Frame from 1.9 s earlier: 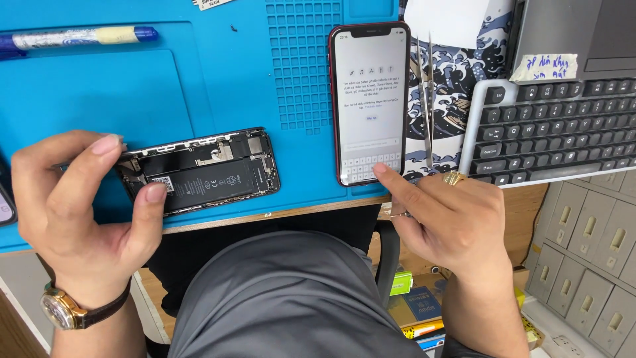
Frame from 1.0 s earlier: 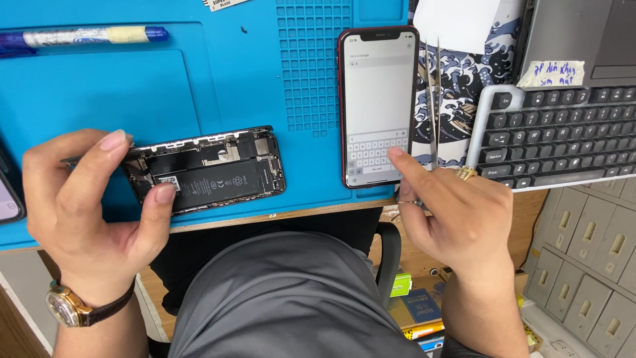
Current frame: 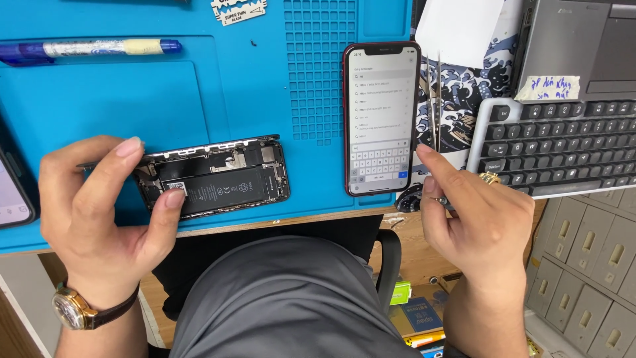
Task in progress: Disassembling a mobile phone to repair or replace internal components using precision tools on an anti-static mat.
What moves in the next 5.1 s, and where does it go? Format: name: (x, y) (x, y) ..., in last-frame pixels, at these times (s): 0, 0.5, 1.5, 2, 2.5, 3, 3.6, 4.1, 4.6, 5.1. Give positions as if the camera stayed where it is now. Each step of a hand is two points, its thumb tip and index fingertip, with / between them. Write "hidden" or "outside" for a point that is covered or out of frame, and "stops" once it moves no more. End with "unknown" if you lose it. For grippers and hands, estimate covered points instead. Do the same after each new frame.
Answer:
opened black iPhone with hinged screen: (211, 178) (213, 177) (175, 191) (111, 207) (90, 204) (91, 206) (95, 214) (105, 207) (116, 206) (124, 203)
gray precision screwdriver: (444, 202) (439, 200) (374, 239) (255, 236) (200, 203) (205, 214) (183, 198) (216, 199) (284, 119) (310, 109)
left hand: (171, 186)/(134, 147) (174, 185)/(133, 148) (113, 197)/(120, 151) (81, 212)/(66, 166) (71, 211)/(56, 162) (83, 216)/(54, 169) (82, 218)/(63, 173) (79, 211)/(72, 169) (86, 213)/(93, 179) (92, 213)/(94, 174)
right hand: (447, 174)/(423, 152) (444, 177)/(420, 151) (380, 245)/(366, 225) (236, 236)/(246, 218) (172, 214)/(213, 178) (183, 208)/(196, 189) (189, 210)/(170, 173) (239, 227)/(216, 205) (277, 115)/(241, 70) (301, 112)/(267, 60)

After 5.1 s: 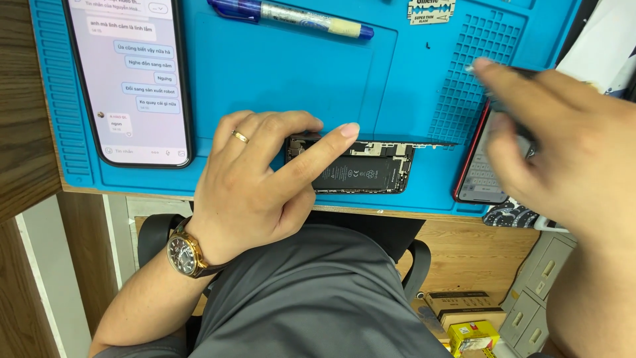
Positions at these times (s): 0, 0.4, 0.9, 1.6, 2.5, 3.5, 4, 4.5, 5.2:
opened black iPhone with hinged screen: (350, 165) (352, 163) (351, 164) (346, 156) (343, 156) (353, 159) (356, 157) (352, 151) (349, 150)
gray precision screwdriver: (517, 114) (506, 125) (476, 149) (435, 182) (414, 173) (496, 118) (513, 105) (436, 171) (410, 157)
left hand: (301, 168)/(345, 133) (292, 164)/(344, 127) (298, 168)/(345, 129) (292, 160)/(340, 112) (289, 162)/(340, 110) (294, 159)/(348, 120) (300, 159)/(351, 117) (295, 159)/(346, 103) (295, 160)/(348, 103)
right hand: (504, 115)/(483, 62) (500, 130)/(477, 79) (492, 121)/(452, 74) (434, 189)/(436, 178) (436, 179)/(391, 153) (485, 111)/(463, 75) (512, 108)/(491, 58) (428, 182)/(436, 159) (411, 154)/(412, 143)

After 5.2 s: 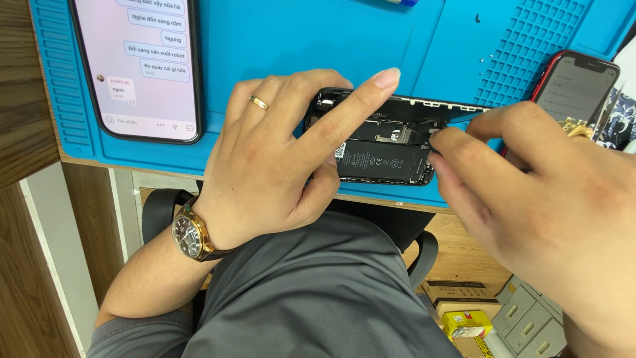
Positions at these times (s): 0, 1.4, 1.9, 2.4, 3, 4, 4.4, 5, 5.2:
opened black iPhone with hinged screen: (376, 138) (382, 145) (382, 137) (372, 130) (373, 129) (381, 140) (397, 146) stops
gray precision screwdriver: (442, 149) (602, 157) (456, 183) (444, 160) (446, 157) (501, 190) (479, 213) (476, 213) (471, 210)
left hand: (312, 145)/(381, 82) (301, 146)/(383, 97) (305, 144)/(381, 81) (298, 145)/(377, 69) (298, 146)/(377, 63) (358, 166)/(377, 104) (366, 175)/(395, 91) (353, 177)/(394, 94) (372, 184)/(391, 87)
right hand: (444, 146)/(446, 134) (561, 176)/(579, 178) (419, 154)/(429, 144) (414, 130)/(414, 131) (412, 129)/(415, 129) (472, 148)/(476, 132) (459, 182)/(465, 156) (456, 182)/(460, 156) (449, 180)/(455, 157)

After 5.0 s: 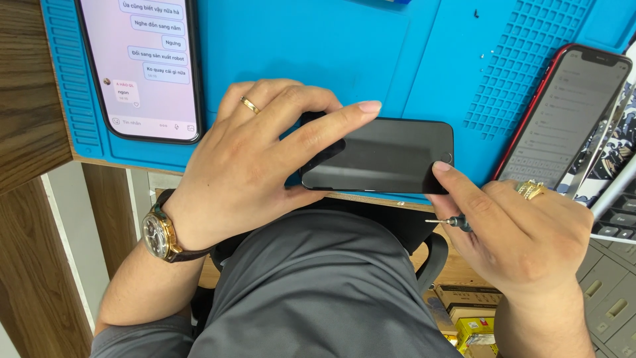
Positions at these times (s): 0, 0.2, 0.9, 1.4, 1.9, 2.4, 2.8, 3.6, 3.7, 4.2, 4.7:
opened black iPhone with hinged screen: (377, 154) (376, 155) (377, 157) (373, 162) (372, 155) (367, 150) (367, 151) (357, 152) (358, 151) (358, 155) (388, 151)
gray precision screwdriver: (457, 222) (453, 218) (458, 223) (521, 242) (471, 184) (461, 169) (452, 169) (418, 158) (441, 167) (543, 206) hidden
left hand: (339, 185)/(366, 109) (355, 192)/(363, 103) (356, 188)/(363, 113) (341, 159)/(357, 108) (295, 110)/(364, 102) (295, 105)/(364, 103) (308, 114)/(362, 95) (328, 124)/(357, 94) (331, 126)/(358, 95) (320, 126)/(359, 109) (329, 138)/(360, 134)
right hand: (437, 191)/(443, 165) (432, 189)/(438, 166) (433, 191)/(443, 173) (512, 253)/(541, 228) (443, 176)/(456, 155) (433, 165)/(447, 143) (422, 159)/(432, 141) (427, 159)/(418, 144) (431, 159)/(416, 150) (511, 216)/(531, 181) (519, 124)/(504, 69)

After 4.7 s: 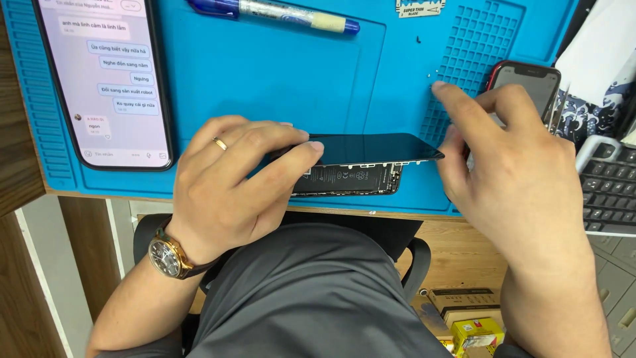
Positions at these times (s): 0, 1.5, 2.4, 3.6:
opened black iPhone with hinged screen: (343, 164) (325, 167) (322, 167) (323, 189)
gray precision screwdriver: hidden (359, 230) (384, 206) (564, 122)
left hand: (288, 156)/(318, 151) (280, 145)/(311, 117) (285, 150)/(310, 113) (290, 181)/(305, 148)
right hand: (463, 133)/(444, 86) (342, 192)/(342, 180) (356, 193)/(359, 187) (472, 116)/(492, 127)

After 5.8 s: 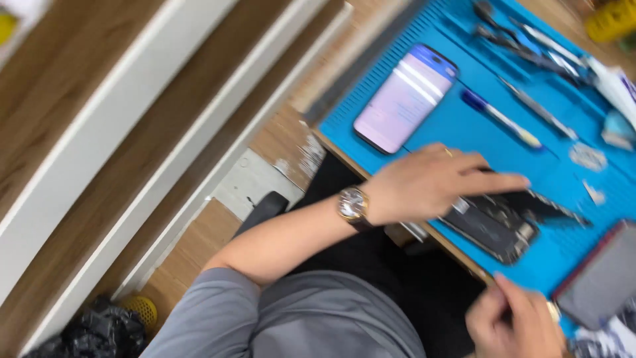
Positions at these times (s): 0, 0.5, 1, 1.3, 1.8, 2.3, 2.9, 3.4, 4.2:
opened black iPhone with hinged screen: (494, 221) (526, 197) (557, 200) (556, 194) (537, 169) (522, 167) (522, 167) (530, 181) (527, 183)
red smartphone: (601, 275) (601, 275) (601, 275) outside (613, 232) stops
left hand: (456, 172)/(523, 179) (484, 161)/(540, 166) (530, 173)/(546, 164) (529, 180)/(543, 163) (510, 185)/(532, 147) (504, 160)/(527, 149) (518, 145)/(532, 154) (506, 154)/(536, 164) (502, 152)/(539, 169)
right hand: (508, 279)/(498, 271) (583, 279)/(577, 270) (608, 252)/outside outside (536, 209)/(538, 208) (516, 198)/(510, 197) (512, 203)/(507, 203) (527, 210)/(523, 212) (523, 220)/(515, 204)

